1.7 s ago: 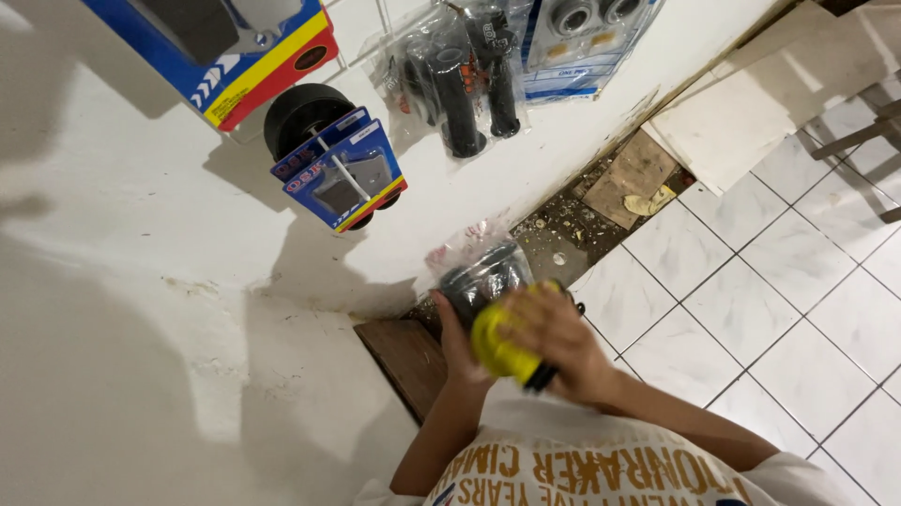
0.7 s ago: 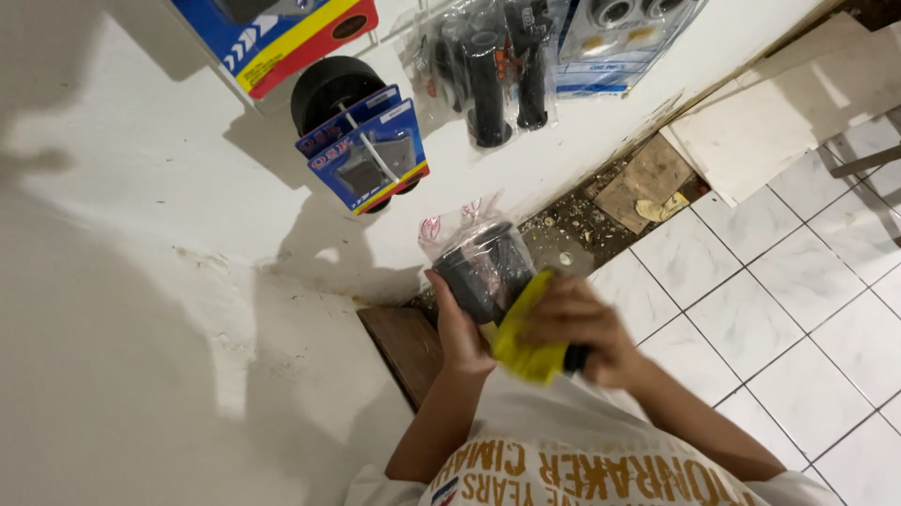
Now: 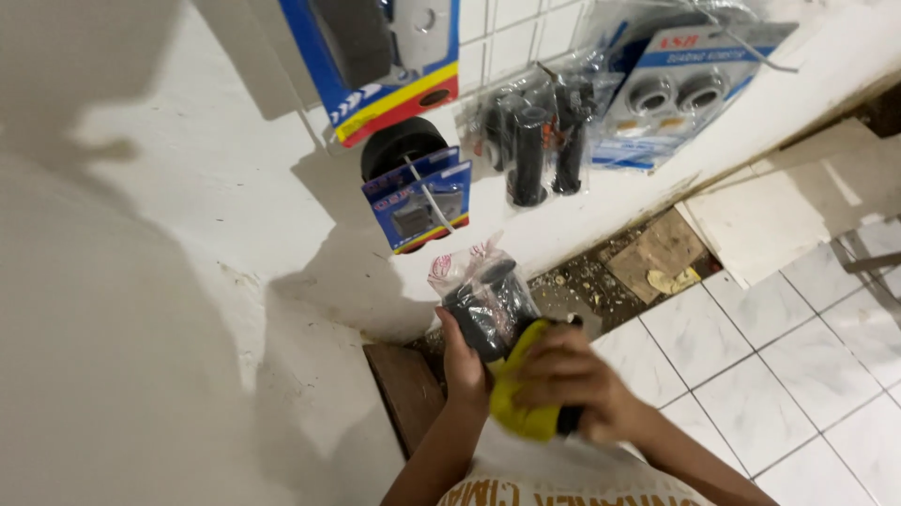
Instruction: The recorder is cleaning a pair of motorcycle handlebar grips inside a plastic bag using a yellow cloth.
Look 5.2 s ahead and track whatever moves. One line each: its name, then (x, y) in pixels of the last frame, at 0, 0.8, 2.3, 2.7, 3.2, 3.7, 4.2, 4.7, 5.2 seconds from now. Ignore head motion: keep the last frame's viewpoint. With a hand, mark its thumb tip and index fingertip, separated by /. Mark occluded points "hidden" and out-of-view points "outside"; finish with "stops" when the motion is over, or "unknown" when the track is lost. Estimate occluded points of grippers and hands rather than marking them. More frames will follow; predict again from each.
black handlebar grips in a clear red-printed plastic bag: (489, 306) (467, 289) (493, 324) (491, 334) (508, 342) (515, 315) (525, 353) (531, 341) (526, 327)
yellow cloth with black trim: (532, 385) (505, 352) (516, 292) (512, 294) (535, 300) (527, 361) (596, 333) (599, 367) (582, 395)
left hand: (435, 309)/(475, 289) (419, 302)/(458, 274) (446, 329)/(477, 306) (447, 343)/(477, 319) (460, 349)/(488, 326) (484, 333)/(531, 320) (484, 366)/(510, 344) (487, 357)/(528, 330) (490, 353)/(543, 327)
right hand: (587, 442)/(517, 409) (548, 366)/(500, 356) (509, 320)/(509, 302) (514, 341)/(505, 313) (532, 338)/(528, 307) (525, 405)/(518, 360) (577, 349)/(587, 316) (582, 383)/(589, 345) (584, 419)/(576, 381)

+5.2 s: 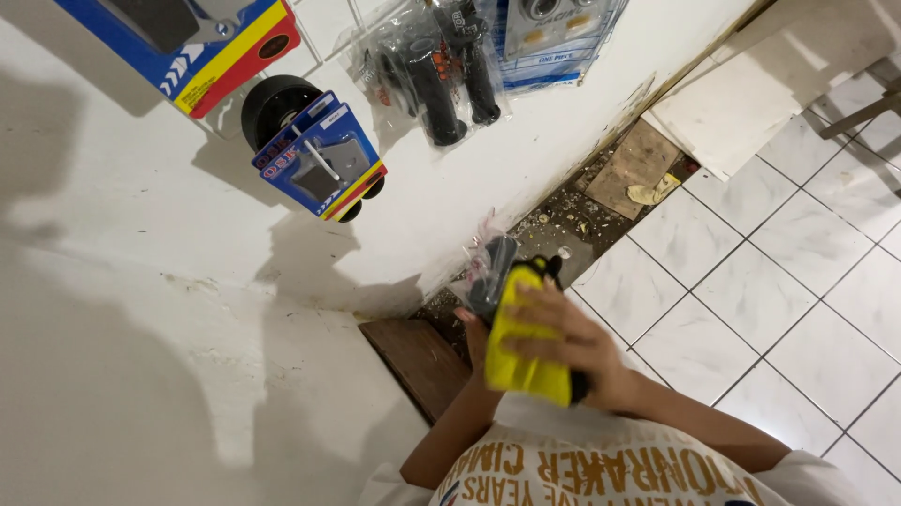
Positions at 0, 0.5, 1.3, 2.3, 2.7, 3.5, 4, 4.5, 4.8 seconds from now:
black handlebar grips in a clear red-printed plastic bag: (490, 284) (483, 279) (462, 284) (441, 283) (442, 286) (465, 279) (414, 332) (480, 313) (474, 308)
yellow cloth with black trim: (531, 337) (521, 351) (520, 347) (519, 346) (522, 366) (613, 351) (638, 347) (642, 344) (626, 313)
left hand: (457, 316)/(509, 281) (440, 303)/(520, 293) (410, 314)/(447, 289) (440, 311)/(393, 303) (392, 323)/(416, 279) (458, 297)/(446, 270) (409, 298)/(441, 285) (463, 316)/(505, 271) (494, 314)/(525, 285)
right hand: (539, 361)/(519, 324) (519, 390)/(493, 375) (521, 394)/(503, 351) (522, 406)/(501, 389) (529, 403)/(504, 380) (635, 337)/(640, 333) (625, 350)/(637, 348) (631, 347)/(638, 346) (638, 319)/(630, 310)

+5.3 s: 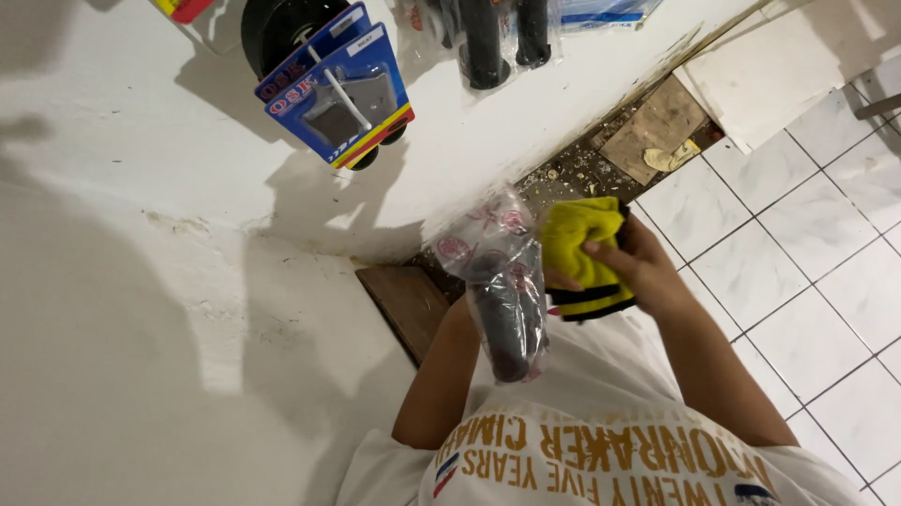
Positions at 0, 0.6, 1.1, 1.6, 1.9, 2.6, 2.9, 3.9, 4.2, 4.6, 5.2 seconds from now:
black handlebar grips in a clear red-printed plastic bag: (500, 284) (543, 322) (579, 297) (563, 310) (553, 323) (587, 267) (620, 252) (575, 294) (583, 281) (592, 268) (599, 257)
yellow cloth with black trim: (584, 256) (578, 341) (477, 263) (474, 333) (469, 336) (467, 245) (535, 259) (534, 270) (552, 286) (560, 296) (568, 291)
left hand: (513, 319)/(529, 306) (538, 283)/(541, 285) (488, 289)/(486, 281) (480, 342)/(462, 336) (484, 341)/(477, 347) (455, 233)/(447, 226) (511, 256)/(490, 207) (534, 281)/(520, 243) (554, 303)/(551, 265) (553, 301)/(550, 275) (570, 305)/(565, 284)
right hand: (589, 245)/(587, 217) (566, 340)/(551, 237) (615, 266)/(582, 261) (593, 280)/(556, 281) (590, 311)/(554, 291) (632, 275)/(554, 248) (661, 262)/(606, 226) (587, 308)/(568, 266) (602, 288)/(585, 255) (609, 277)/(599, 242) (633, 258)/(594, 239)

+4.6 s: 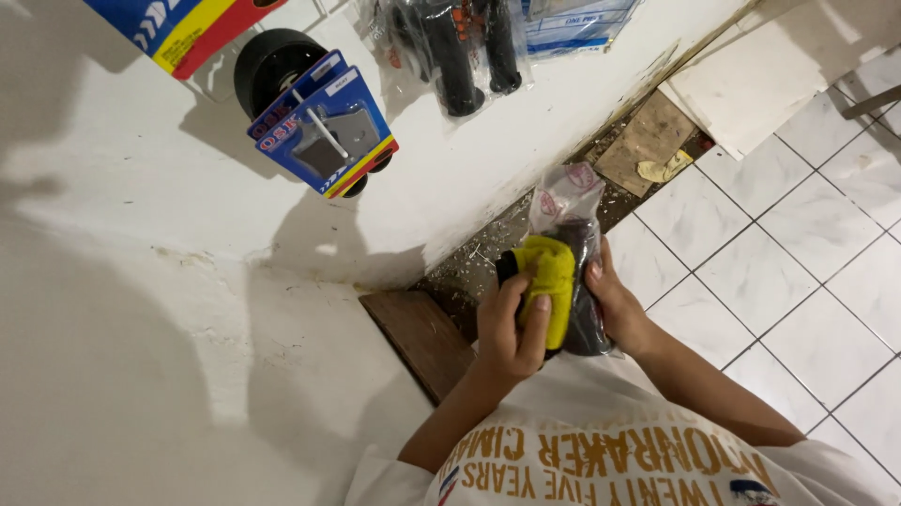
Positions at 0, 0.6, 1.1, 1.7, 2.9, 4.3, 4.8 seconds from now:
black handlebar grips in a clear red-printed plastic bag: (577, 263) (584, 252) (594, 244) (582, 249) (572, 263) (582, 250) (588, 261)
yellow cloth with black trim: (541, 287) (550, 283) (552, 293) (557, 302) (535, 283) (538, 288) (528, 292)
left hand: (533, 292)/(530, 268) (553, 296)/(546, 277) (554, 302)/(547, 281) (560, 315)/(555, 284) (541, 297)/(536, 270) (538, 303)/(525, 273) (532, 300)/(516, 269)
right hand: (592, 269)/(585, 238) (616, 249)/(580, 236) (624, 238)/(604, 208) (602, 261)/(603, 220) (603, 260)/(562, 257) (620, 251)/(579, 254) (627, 267)/(588, 242)

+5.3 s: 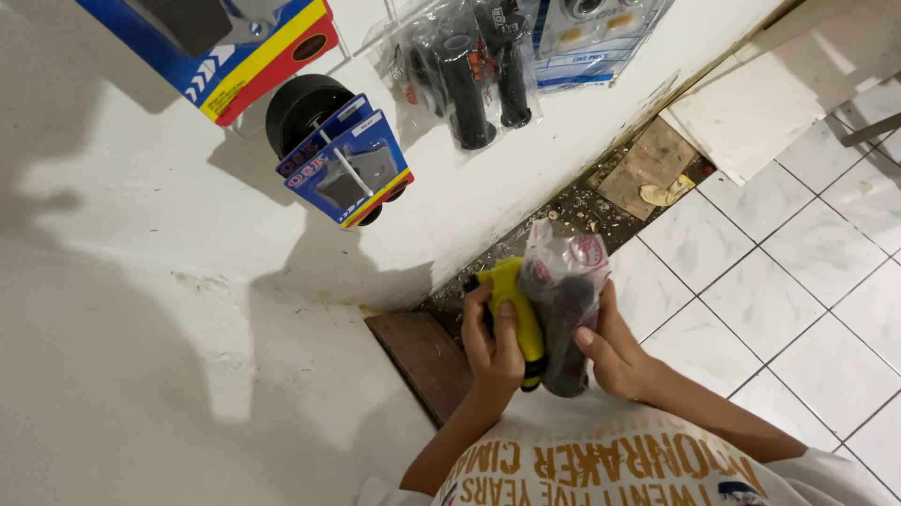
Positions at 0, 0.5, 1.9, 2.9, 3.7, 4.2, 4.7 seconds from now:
black handlebar grips in a clear red-printed plastic bag: (565, 302) (575, 281) (500, 320) (539, 282) (528, 286) (525, 279) (522, 318)
yellow cloth with black trim: (510, 315) (518, 316) (465, 310) (465, 313) (464, 333) (505, 331) (492, 311)
left hand: (507, 306)/(504, 286) (521, 311)/(512, 292) (442, 304)/(446, 290) (451, 293)/(412, 265) (440, 322)/(442, 292) (501, 323)/(486, 298) (502, 311)/(468, 299)
right hand: (581, 327)/(584, 265) (556, 307)/(560, 277) (498, 347)/(499, 316) (551, 268)/(549, 247) (566, 251)/(525, 257) (560, 264)/(516, 269) (539, 312)/(507, 311)

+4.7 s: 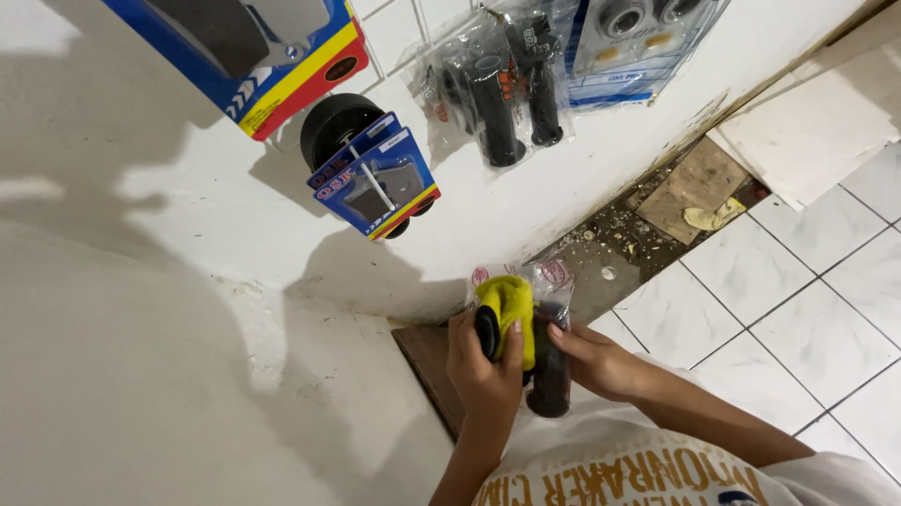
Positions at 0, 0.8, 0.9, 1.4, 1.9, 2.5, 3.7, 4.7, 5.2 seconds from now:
black handlebar grips in a clear red-printed plastic bag: (536, 330) (552, 295) (547, 299) (495, 294) (489, 292) (493, 311) (500, 301) (494, 283) (498, 285)
yellow cloth with black trim: (505, 320) (574, 348) (573, 364) (545, 338) (537, 320) (545, 326) (613, 286) (541, 335) (543, 316)
left hand: (515, 322)/(483, 308) (518, 335)/(494, 281) (513, 340)/(520, 288) (512, 320)/(510, 294) (508, 320)/(500, 294) (501, 318)/(496, 296) (488, 312)/(488, 293) (485, 312)/(483, 295) (499, 321)/(492, 297)
right hand: (553, 325)/(523, 324) (591, 318)/(570, 284) (584, 329)/(561, 293) (559, 317)/(566, 308) (527, 356)/(547, 292) (558, 300)/(560, 292) (629, 270)/(640, 275) (554, 357)/(535, 318) (558, 340)/(539, 302)

